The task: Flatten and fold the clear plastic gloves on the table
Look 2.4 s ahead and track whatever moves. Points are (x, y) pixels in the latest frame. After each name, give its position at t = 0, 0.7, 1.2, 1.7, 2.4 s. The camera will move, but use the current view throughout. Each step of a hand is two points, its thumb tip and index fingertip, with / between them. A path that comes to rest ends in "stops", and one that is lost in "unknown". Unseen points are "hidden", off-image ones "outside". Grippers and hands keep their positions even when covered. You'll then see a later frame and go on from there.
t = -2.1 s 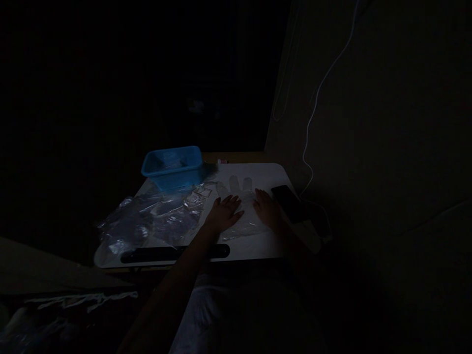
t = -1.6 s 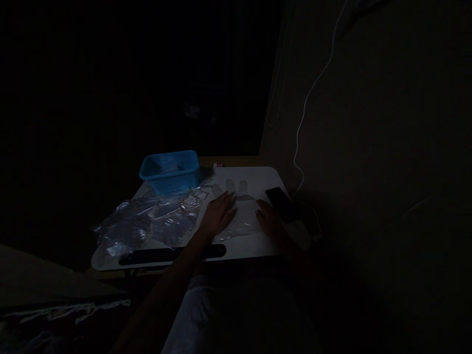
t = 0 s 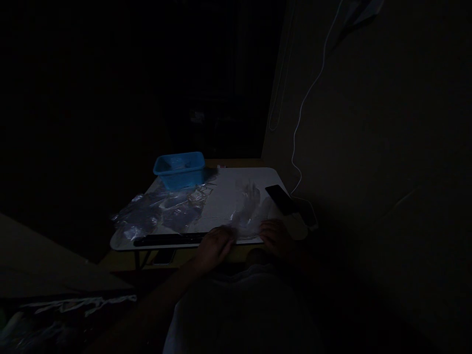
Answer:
left hand: (232, 240)/(234, 241) (238, 243)/(242, 223) (239, 247)/(239, 219) (239, 247)/(236, 219) (239, 249)/(233, 218)
right hand: (262, 235)/(258, 236) (268, 238)/(263, 238) (277, 215)/(271, 213) (274, 201)/(269, 195) (261, 209)/(254, 212)

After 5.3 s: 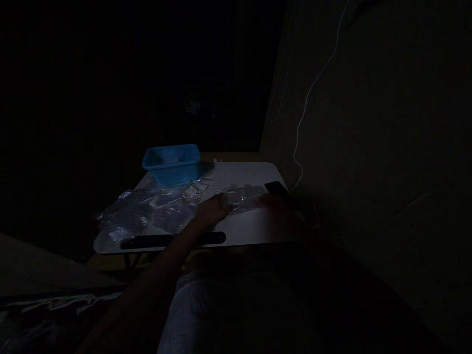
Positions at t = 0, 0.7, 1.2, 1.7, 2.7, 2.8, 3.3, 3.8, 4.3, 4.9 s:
left hand: (234, 205)/(223, 195) (238, 222)/(235, 206) (233, 217)/(229, 205) (229, 215)/(228, 204) (226, 216)/(223, 204) (226, 216)/(224, 204) (226, 216)/(224, 204) (226, 216)/(223, 204) (227, 214)/(226, 202) (230, 217)/(225, 203)

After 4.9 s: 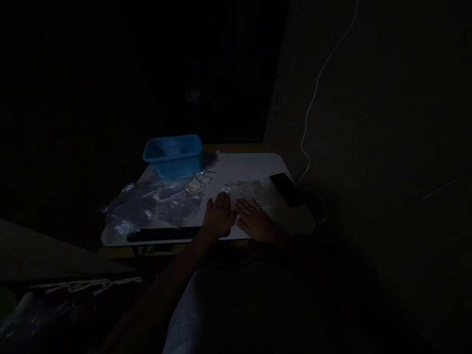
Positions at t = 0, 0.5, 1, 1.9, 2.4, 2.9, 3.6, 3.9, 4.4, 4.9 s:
left hand: (233, 210)/(228, 196) (234, 210)/(228, 196) (234, 210)/(228, 196) (235, 212)/(227, 197) (238, 196)/(240, 186) (241, 200)/(231, 187) (242, 200)/(227, 186) stops
right hand: (235, 221)/(233, 207) (256, 215)/(258, 201) (257, 210)/(254, 198) (247, 195)/(247, 185) (245, 196)/(246, 185) (246, 196)/(246, 185) (246, 196)/(248, 184) stops

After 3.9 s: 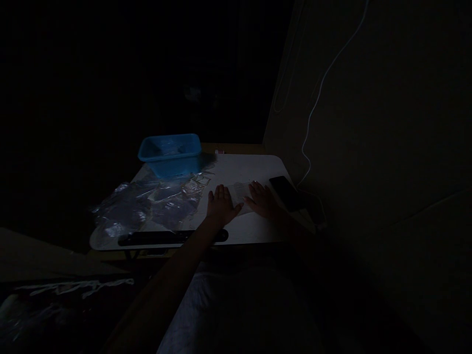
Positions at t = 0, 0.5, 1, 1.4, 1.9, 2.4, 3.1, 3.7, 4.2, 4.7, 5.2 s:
right hand: (244, 198)/(248, 186) (245, 196)/(250, 185) (247, 197)/(250, 186) (247, 197)/(249, 186) (249, 197)/(250, 186) (248, 199)/(250, 186) (249, 197)/(254, 182) (250, 196)/(253, 182) (261, 191)/(259, 182) (246, 215)/(244, 215) (251, 204)/(250, 206)

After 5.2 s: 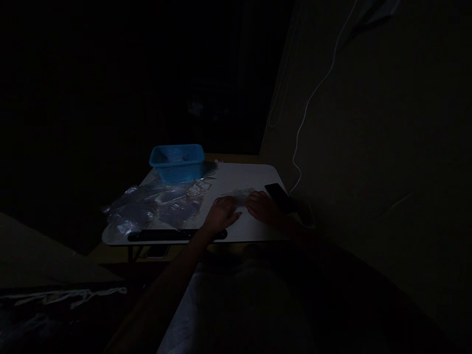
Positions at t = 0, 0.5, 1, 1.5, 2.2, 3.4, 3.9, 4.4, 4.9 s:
clear plastic glove: (240, 201) (238, 201) (234, 192) (237, 202) (237, 204) stops
left hand: (239, 214)/(239, 203) (229, 199)/(231, 198) (222, 192)/(221, 193) (225, 201)/(224, 202) (225, 202)/(222, 199) (220, 200)/(220, 202) (219, 204)/(221, 205) (218, 200)/(222, 198) (231, 216)/(234, 205)
right hand: (248, 207)/(247, 209) (244, 210)/(242, 196) (243, 190)/(244, 194) (248, 194)/(250, 199) (251, 199)/(254, 206) (252, 200)/(256, 206) (252, 199)/(250, 203) (250, 204)/(248, 194) (249, 206)/(242, 196)

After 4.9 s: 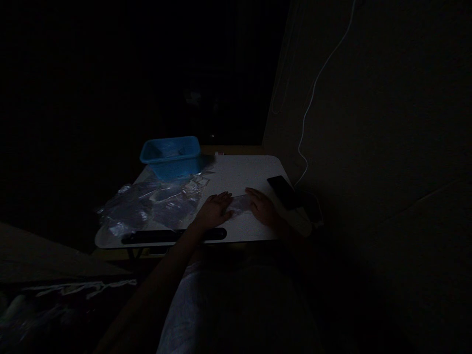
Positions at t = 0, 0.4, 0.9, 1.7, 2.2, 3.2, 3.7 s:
left hand: (232, 213)/(235, 200) (231, 213)/(233, 200) (225, 200)/(227, 190) (243, 200)/(242, 194) (230, 203)/(226, 191) (229, 204)/(222, 191) (226, 204)/(222, 192)
right hand: (251, 202)/(243, 191) (238, 210)/(239, 195) (232, 215)/(246, 193) (235, 215)/(245, 193) stops

